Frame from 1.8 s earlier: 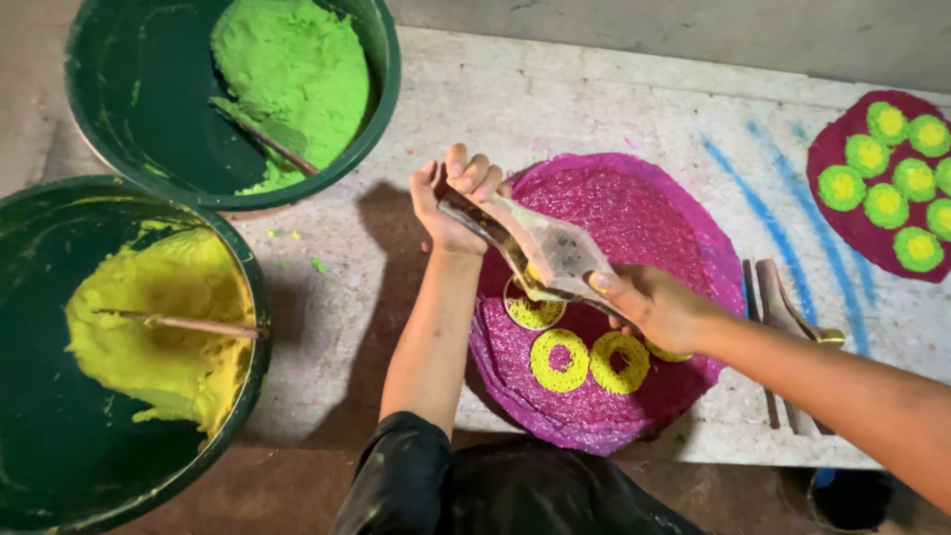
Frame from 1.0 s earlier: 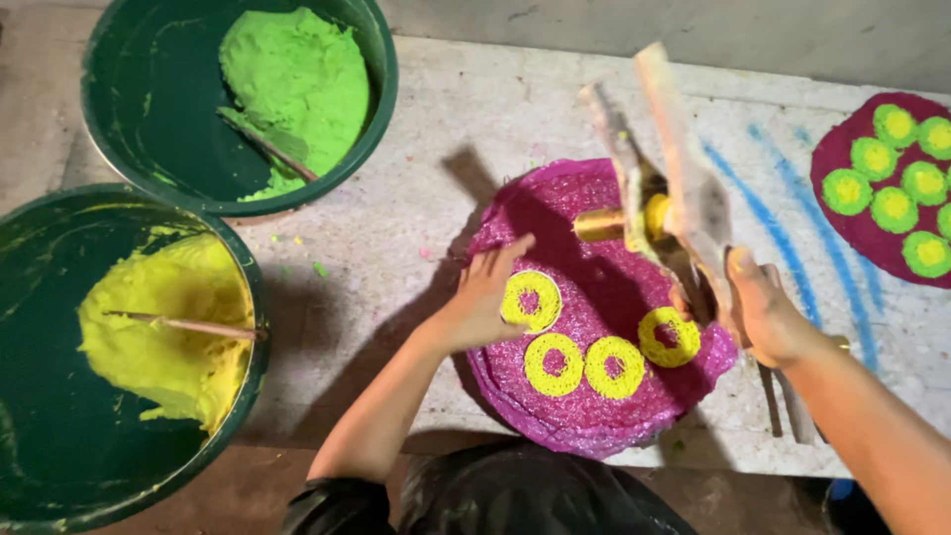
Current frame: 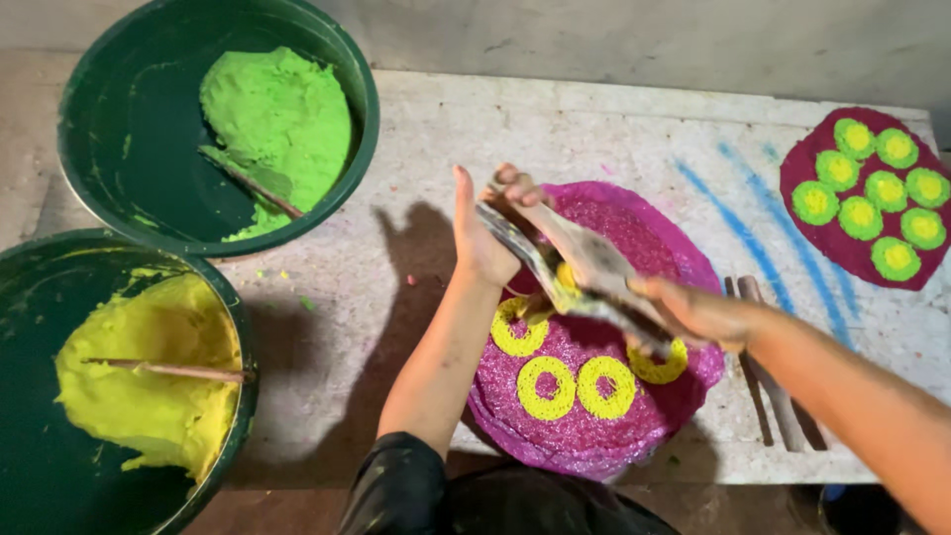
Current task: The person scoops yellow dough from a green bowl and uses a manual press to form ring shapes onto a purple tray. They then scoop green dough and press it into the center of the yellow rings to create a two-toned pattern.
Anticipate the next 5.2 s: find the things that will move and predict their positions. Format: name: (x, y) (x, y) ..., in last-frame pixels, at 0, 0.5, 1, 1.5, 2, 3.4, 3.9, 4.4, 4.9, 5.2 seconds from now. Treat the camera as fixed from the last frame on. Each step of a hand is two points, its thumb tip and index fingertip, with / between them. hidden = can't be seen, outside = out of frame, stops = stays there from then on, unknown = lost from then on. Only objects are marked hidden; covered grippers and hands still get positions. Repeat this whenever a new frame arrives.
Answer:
wooden dough press with brass barrel: (580, 270) (543, 253) (529, 238) (648, 218) (761, 326) outside outside outside outside outside
thin white ring mold: (524, 269) (528, 271) (528, 271) (528, 271) (549, 276) (580, 298) stops
wooden spatula with yellow dough stains: (169, 369) (169, 369) (169, 369) (169, 369) (169, 369) (169, 369) (169, 369) (67, 419) (167, 458) (117, 469)
left hand: (453, 175)/(510, 175) (427, 187)/(454, 203) (415, 166)/(441, 188) (516, 217)/(514, 197) (565, 311)/(533, 238) outside outside outside outside outside
right hand: (636, 280)/(625, 323) (584, 254)/(613, 297) (565, 245)/(578, 276) (708, 234)/(698, 275) (806, 395)/(722, 354) outside outside (117, 398)/(114, 400) (195, 441)/(192, 435) (132, 465)/(138, 458)

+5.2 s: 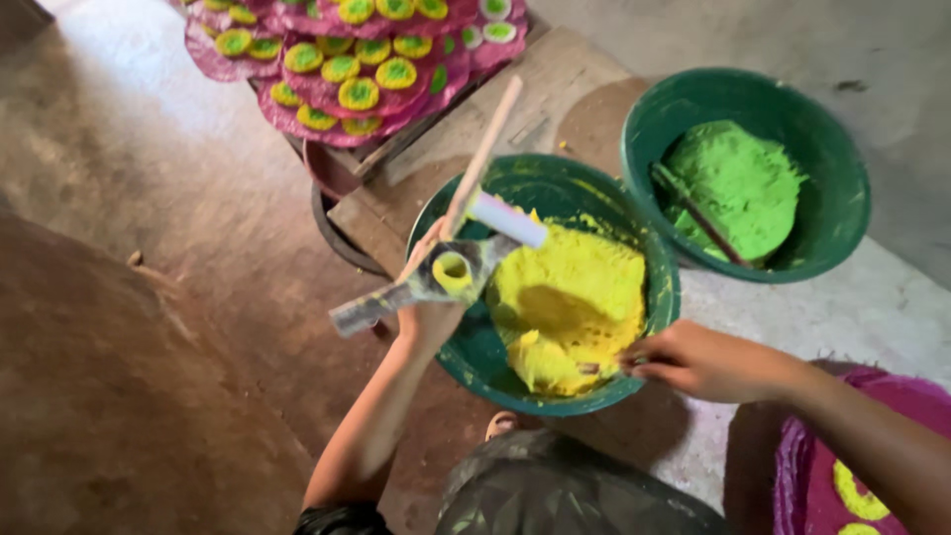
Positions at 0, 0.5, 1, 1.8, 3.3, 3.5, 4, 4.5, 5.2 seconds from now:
wooden dough press with brass barrel: (458, 256) (539, 268) (505, 238) (552, 269) (509, 228) (504, 213) (527, 223) (478, 206) outside
wooden spatula with yellow dough stains: (617, 366) (623, 277) (571, 278) (617, 290) (576, 268) (565, 317) (671, 272) (589, 315) (609, 364)
left hand: (478, 266)/(463, 235) (556, 300)/(552, 252) (518, 257)/(501, 217) (538, 283)/(536, 244) (527, 253)/(462, 169) (504, 251)/(485, 176) (519, 278)/(528, 247) (501, 264)/(496, 232) outside/(853, 506)
right hand: (638, 373)/(622, 367) (609, 296)/(610, 290) (587, 302)/(569, 256) (628, 307)/(615, 306) (591, 306)/(581, 273) (589, 320)/(576, 288) (684, 287)/(664, 251) (629, 341)/(615, 308) outside

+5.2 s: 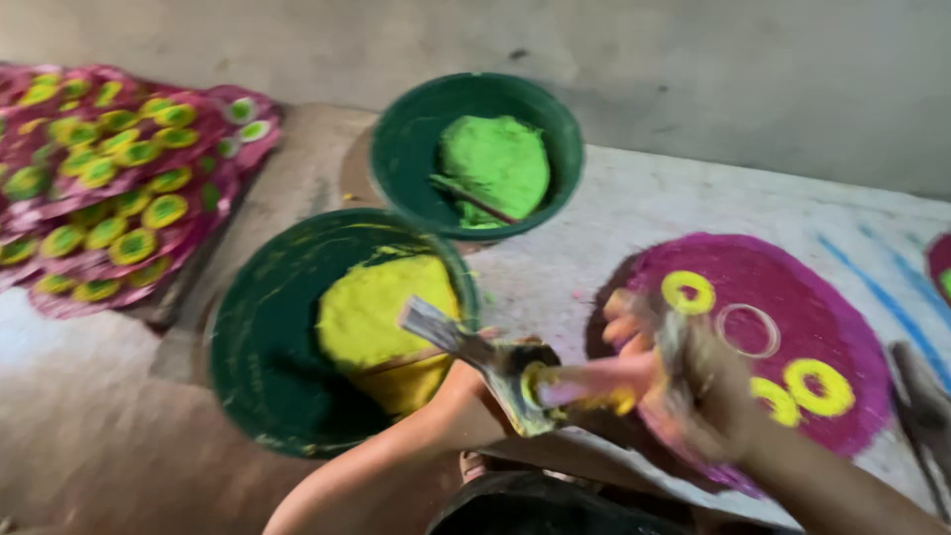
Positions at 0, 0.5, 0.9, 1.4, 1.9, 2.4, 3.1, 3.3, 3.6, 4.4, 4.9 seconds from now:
wooden dough press with brass barrel: (587, 386) (772, 406) (889, 374) (823, 377) (840, 324) (774, 314) (778, 308) (786, 331) (919, 362) outside outside
thin white ring mold: (746, 331) (746, 331) (749, 329) (750, 344) (750, 344) (750, 344) (750, 344) (750, 344) (765, 326) (923, 261) (923, 261)
round purple tray: (750, 354) (750, 354) (750, 354) (750, 354) (750, 354) (750, 354) (750, 354) (750, 354) (750, 354) (723, 363) (710, 360)
left hand: (552, 420)/(549, 375) (768, 433)/(779, 399) (753, 356)/(766, 341) (767, 300)/(783, 277) (740, 252)/(754, 233) (663, 236)/(685, 239) (680, 223)/(702, 229) (695, 239)/(722, 245) (756, 333)/(763, 273) (726, 274)/(703, 239) (609, 329)/(609, 316)
right hand: (637, 398)/(639, 325) (841, 468)/(839, 376) (934, 482)/(875, 423) outside/(894, 440) (934, 374)/(882, 400) (844, 331)/(832, 388) (834, 332)/(829, 375) (852, 358)/(842, 408) outside/(922, 408) outside outside/(939, 455)

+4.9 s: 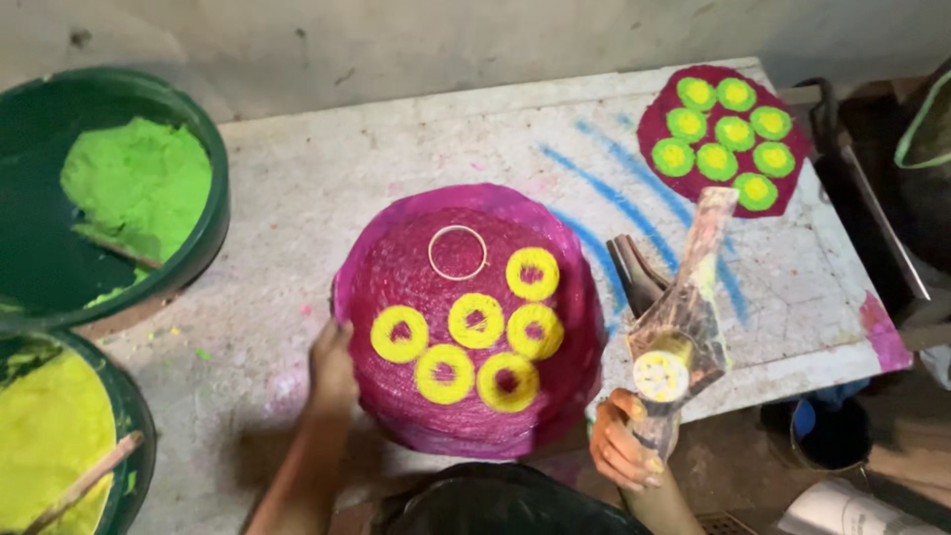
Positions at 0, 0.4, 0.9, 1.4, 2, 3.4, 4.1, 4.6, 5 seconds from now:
wooden dough press with brass barrel: (681, 334) (633, 333) (639, 336) (466, 329) (582, 274) (444, 266) (477, 268) (566, 254) (592, 266)
thin white ring mold: (458, 253) (458, 253) (411, 306) (403, 292) (425, 293) (433, 294) (433, 294) (435, 294) (419, 347)
left hand: (352, 325)/(356, 307) (379, 353)/(358, 321) (405, 302)/(397, 286) (451, 351)/(455, 306) (428, 329)/(419, 256) (336, 222)/(349, 219) (372, 229)/(407, 214) (445, 329)/(419, 254) (430, 381)/(398, 304)
right hand: (678, 383)/(592, 396) (662, 371)/(578, 398) (693, 396)/(573, 383) (508, 431)/(492, 384) (590, 369)/(572, 315) (478, 268)/(508, 294) (533, 269)/(550, 301) (621, 290)/(581, 298) (648, 311)/(596, 306)

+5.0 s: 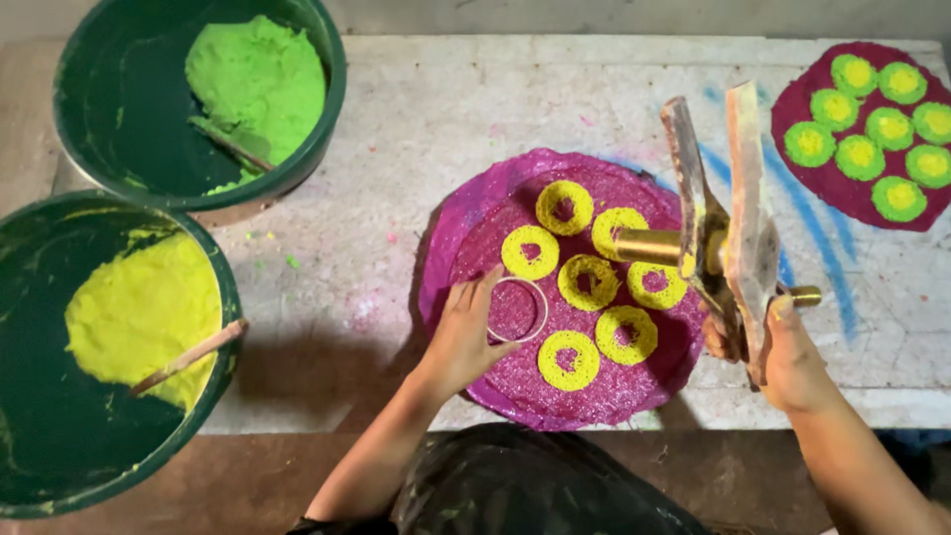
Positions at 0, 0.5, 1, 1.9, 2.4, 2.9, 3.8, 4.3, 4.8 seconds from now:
wooden dough press with brass barrel: (721, 245) (565, 312) (520, 308) (543, 315) (701, 297) (758, 323) (781, 351) (763, 339) outside
thin white ring mold: (516, 309) (513, 328) (513, 328) (513, 328) (524, 329) (495, 386) (465, 282) (468, 288) (492, 295)
left hand: (520, 345)/(497, 262) (410, 235)/(471, 212) (373, 256)/(411, 270) (412, 266)/(449, 267) (536, 362)/(499, 289) (506, 416)/(463, 338) (484, 309)/(423, 245) (449, 276)/(422, 248) outside/(452, 498)
right hand: (791, 302)/(714, 290) (632, 306)/(632, 353) (565, 306)/(596, 335) (599, 311)/(624, 333) (770, 353)/(702, 355) (805, 399)/(730, 383) (819, 427)/(748, 399) (787, 411)/(730, 395) outside/(483, 494)

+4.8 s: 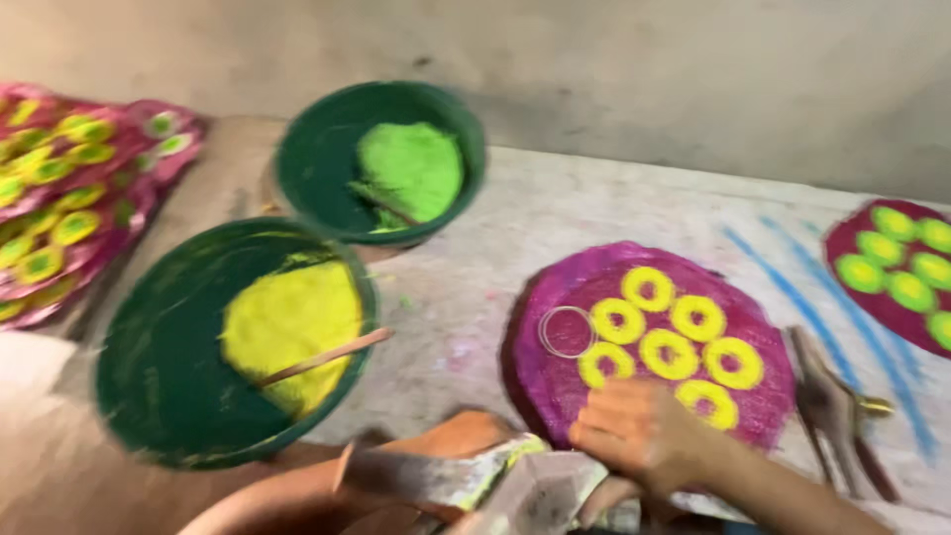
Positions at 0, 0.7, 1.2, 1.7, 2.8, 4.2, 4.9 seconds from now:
wooden dough press with brass barrel: (513, 487) (173, 407) (92, 364) (90, 381) (171, 355) (99, 337) (158, 318)
wooden spatula with yellow dough stains: (324, 358) (324, 358) (277, 378) (307, 366) (227, 328) (188, 308) (211, 350)
left hand: (510, 479)/(551, 445) (134, 453)/(166, 429) (129, 378)/(99, 355) (127, 381)/(85, 364) (196, 376)/(175, 336) (132, 339)/(106, 312) (171, 339)/(115, 298)
right hand: (584, 516)/(581, 436) (285, 357)/(282, 336) (292, 369)/(265, 345) (291, 375)/(289, 371) (198, 354)/(205, 350) (217, 324)/(194, 311) (234, 363)/(216, 342)

